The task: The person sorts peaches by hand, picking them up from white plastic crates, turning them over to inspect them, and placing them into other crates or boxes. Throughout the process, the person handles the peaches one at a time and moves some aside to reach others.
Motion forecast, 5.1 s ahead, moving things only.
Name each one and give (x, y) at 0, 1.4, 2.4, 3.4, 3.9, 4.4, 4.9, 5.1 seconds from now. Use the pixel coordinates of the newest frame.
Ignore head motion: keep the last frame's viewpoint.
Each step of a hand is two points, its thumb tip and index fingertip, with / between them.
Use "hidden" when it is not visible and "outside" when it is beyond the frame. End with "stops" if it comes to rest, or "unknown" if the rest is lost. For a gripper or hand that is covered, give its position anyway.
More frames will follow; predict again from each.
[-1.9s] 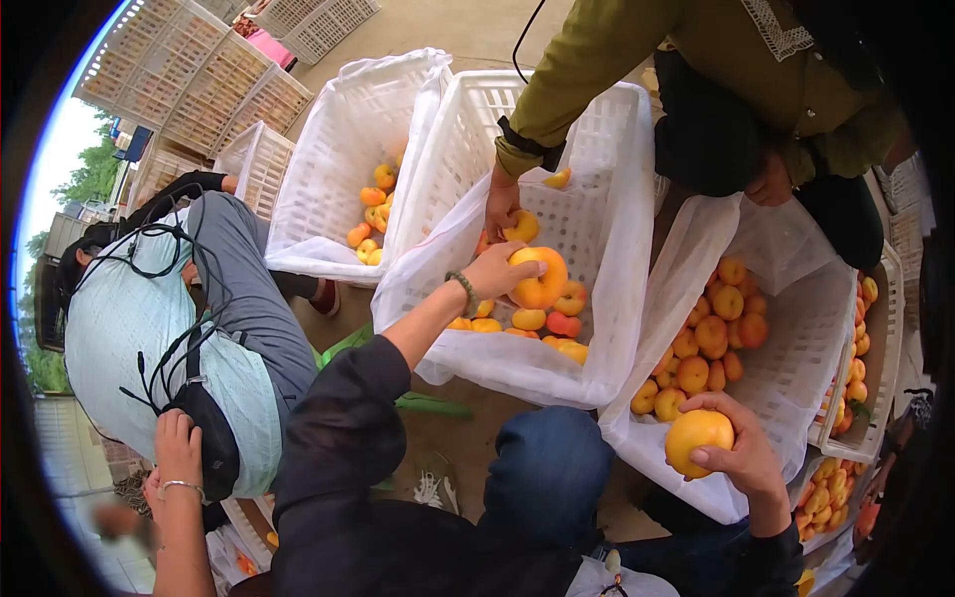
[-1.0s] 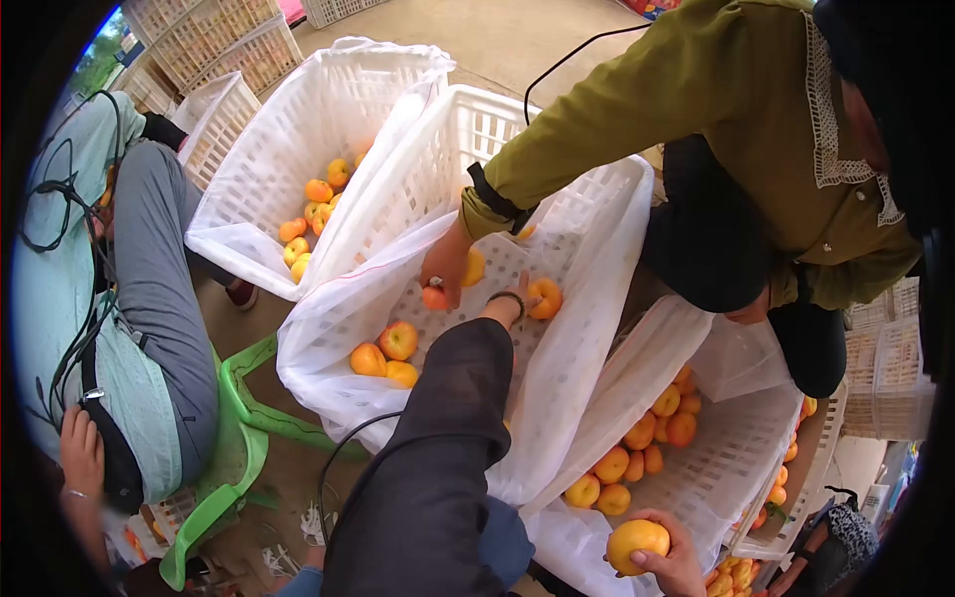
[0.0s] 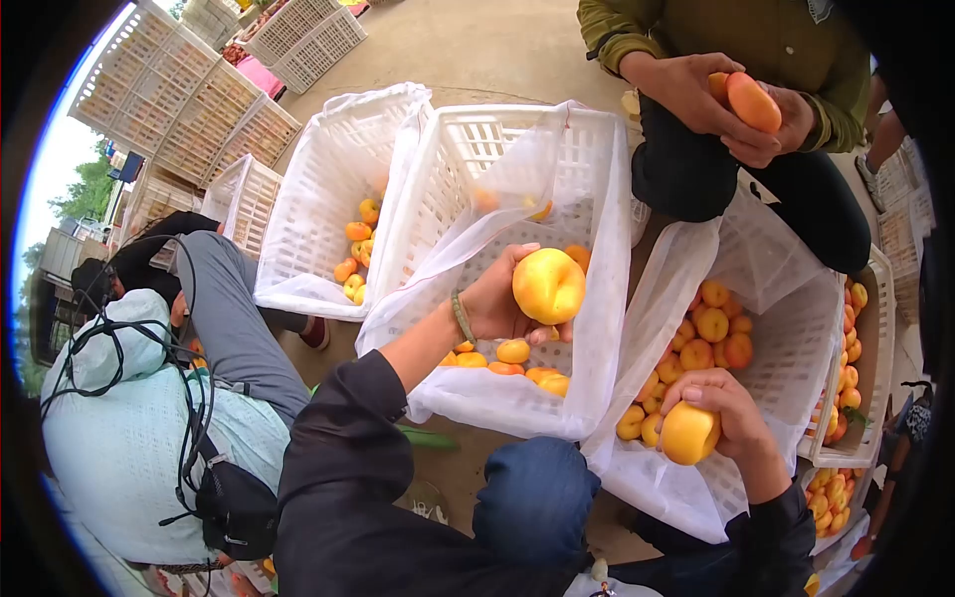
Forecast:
yellow-orange peach: (689, 433) (753, 437) hidden (729, 483) (804, 512) (850, 433) stops
yellow peach: (548, 285) (748, 380) hidden (721, 422) hidden hidden hidden hidden
yellow flat peach: hidden (777, 350) hidden (744, 396) (824, 441) (853, 403) (846, 409) (846, 409)
red and green-yellow peach: hidden (545, 334) (368, 232) hidden hidden hidden hidden hidden
left hand: (543, 244)/(581, 301) (535, 315)/(533, 289) (348, 215)/(396, 226) (671, 372)/(672, 301) (811, 454)/(813, 411) (509, 373)/(504, 357) (495, 388)/(488, 379) (489, 380)/(484, 376)
right hand: (688, 390)/(667, 404) (785, 373)/(742, 340) unknown

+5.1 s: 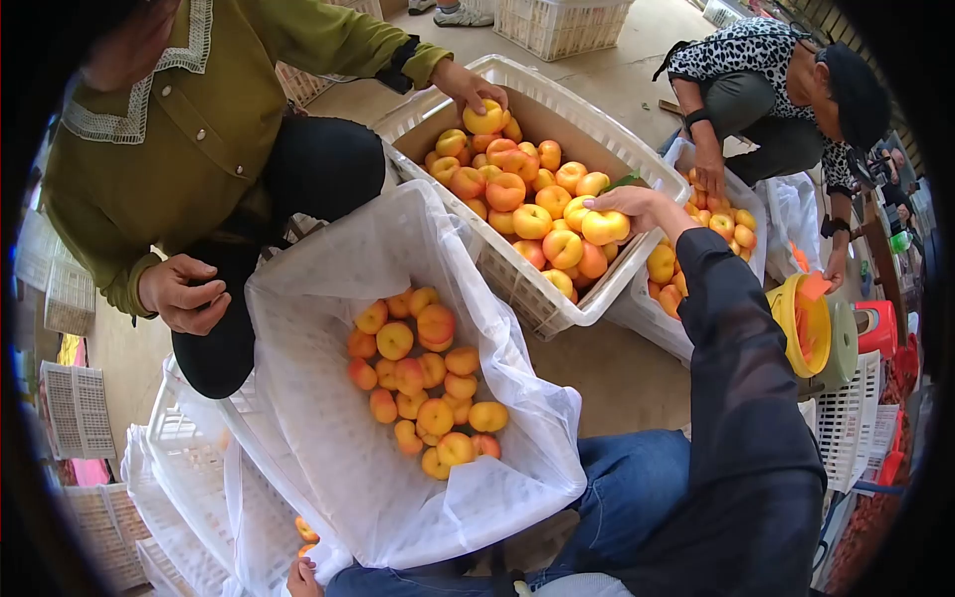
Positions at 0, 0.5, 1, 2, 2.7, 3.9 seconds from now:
red and yellow peach: (306, 528) (306, 528) (306, 528) (280, 485) (277, 464) (337, 523)
small yellow-orange peach: (326, 512) (326, 512) (326, 512) (326, 512) (330, 509) (235, 532)
left hand: (303, 562)/(307, 558) (299, 563)/(305, 559) (282, 526)/(276, 512) (247, 496)/(264, 503) (341, 523)/(328, 496) (173, 525)/(199, 488)
right hand: (584, 203)/(589, 217) (587, 270)/(562, 260) (580, 260)/(554, 248) (276, 521)/(232, 491) (228, 486)/(237, 473) (225, 552)/(242, 511)

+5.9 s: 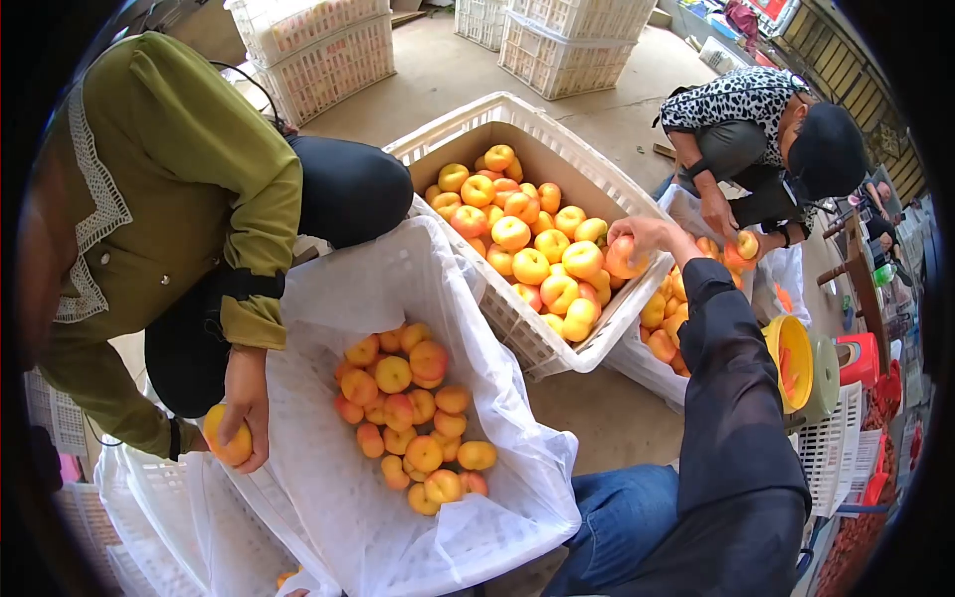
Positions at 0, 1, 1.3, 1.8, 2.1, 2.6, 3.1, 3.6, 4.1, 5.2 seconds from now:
red-blushed flat peach: (283, 586) (283, 586) (283, 586) (263, 561) (251, 543) (194, 535) (214, 538) (221, 549) (230, 570) outside
orange-blushed peach: (344, 532) (344, 532) (344, 532) (344, 532) (344, 532) (344, 532) (347, 526) (325, 523) (266, 533) outside

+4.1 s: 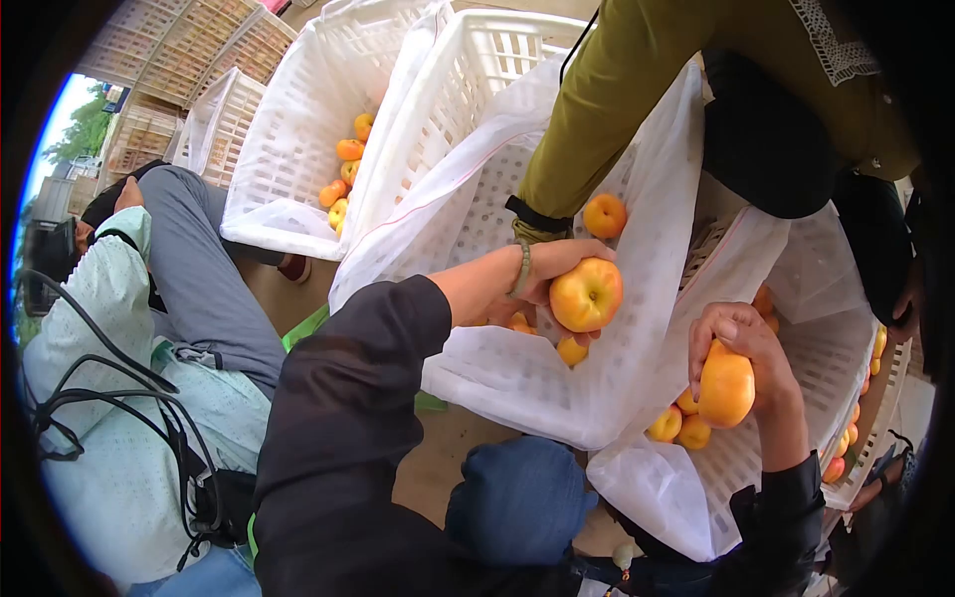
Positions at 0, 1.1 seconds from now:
orange-blushed peach: (585, 294) (636, 560)
left hand: (614, 258)/(607, 315) (633, 595)/(709, 473)
right hand: (735, 325)/(695, 336) outside/(662, 494)

